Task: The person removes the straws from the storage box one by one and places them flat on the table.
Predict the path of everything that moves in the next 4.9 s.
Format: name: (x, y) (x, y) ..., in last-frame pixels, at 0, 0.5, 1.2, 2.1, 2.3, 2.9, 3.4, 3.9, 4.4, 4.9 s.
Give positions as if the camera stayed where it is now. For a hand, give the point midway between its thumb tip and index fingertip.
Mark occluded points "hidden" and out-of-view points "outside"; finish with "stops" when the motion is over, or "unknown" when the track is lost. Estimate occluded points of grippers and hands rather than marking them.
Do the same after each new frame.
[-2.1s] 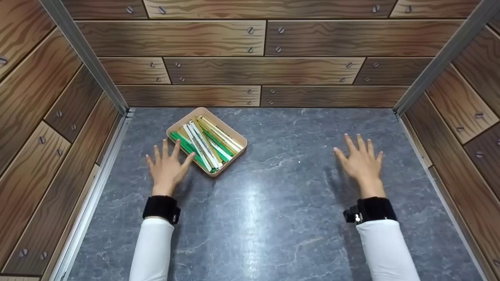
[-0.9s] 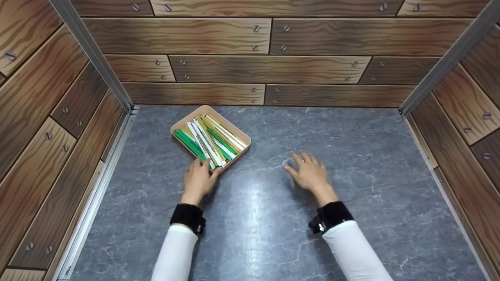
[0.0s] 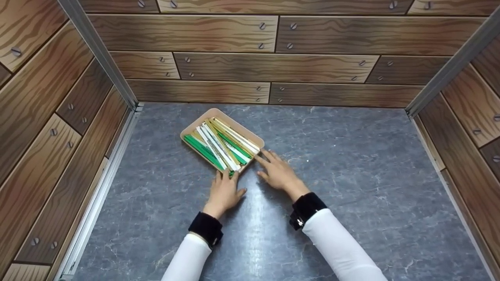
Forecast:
tan plastic storage box: (223, 142) (234, 146) (257, 156) (271, 174) stops
yellow wrapped straw: hidden hidden hidden hidden hidden hidden hidden (286, 174) (290, 158) (344, 168)
left hand: (250, 182) (244, 177) (234, 157) (253, 166) stops
right hand: (263, 167) (272, 173) (276, 197) (282, 178) (287, 178) (287, 180) (289, 177) (292, 174) (301, 171) (351, 173)

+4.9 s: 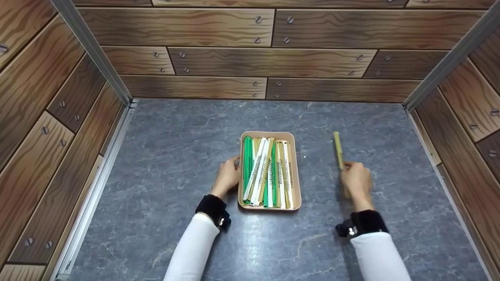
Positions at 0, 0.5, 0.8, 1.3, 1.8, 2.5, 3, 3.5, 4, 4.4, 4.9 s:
yellow wrapped straw: (341, 164) (367, 172) stops
yellow wrapped straw: hidden hidden hidden hidden hidden hidden (281, 167) (310, 159) (354, 166) (358, 171) (354, 166)
right hand: (348, 169) (371, 174) (371, 172) (307, 165) (284, 173) (288, 177) (287, 168) (317, 164) (359, 170) (364, 174) (351, 164)

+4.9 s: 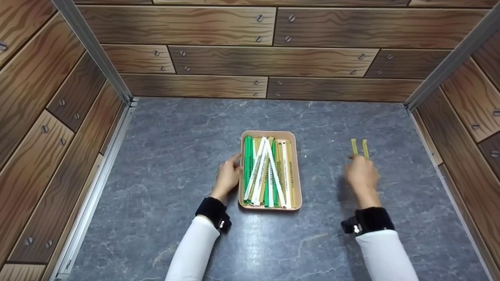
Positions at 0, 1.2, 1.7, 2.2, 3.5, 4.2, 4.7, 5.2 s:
white wrapped straw: (275, 172) (274, 171) (273, 171) (282, 162) (364, 171) stops
right hand: (353, 164) (279, 182) (279, 181) (288, 168) (369, 176) (314, 171) (272, 181) (276, 182)

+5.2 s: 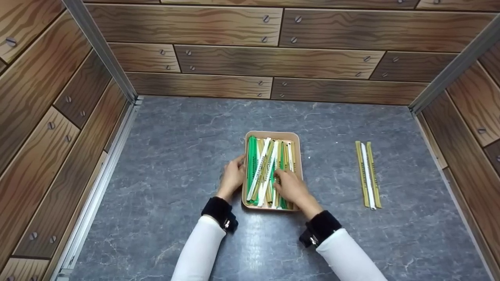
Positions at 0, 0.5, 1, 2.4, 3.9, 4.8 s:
yellow wrapped straw: hidden (283, 171) (300, 164) (356, 172) stops
green wrapped straw: hidden hidden (284, 175) (284, 175) (284, 174) (309, 165)
right hand: (280, 183) (284, 180) (304, 170) (364, 178) (289, 178) (319, 171)

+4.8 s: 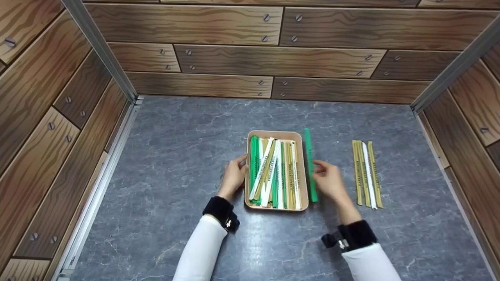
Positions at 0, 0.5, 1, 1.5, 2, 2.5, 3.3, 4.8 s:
green wrapped straw: (310, 165) (348, 175) (352, 176) stops
white wrapped straw: (271, 173) (271, 173) (271, 173) (271, 173) (271, 173) (272, 173) (282, 176) (357, 172)
right hand: (320, 171) (355, 180) (358, 180) (351, 175) (289, 178) (274, 182) (282, 183) (363, 176)

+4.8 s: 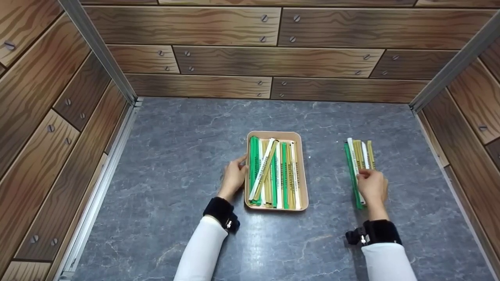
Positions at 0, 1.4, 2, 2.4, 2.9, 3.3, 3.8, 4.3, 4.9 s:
white wrapped straw: (262, 169) (262, 169) (259, 168) (260, 167) (262, 168) (236, 160) (200, 168) (199, 172) (200, 173)
left hand: (255, 163) (254, 161) (269, 168) (268, 174) (267, 174) (244, 164) (209, 174) stops
right hand: (362, 175) (308, 164) stops

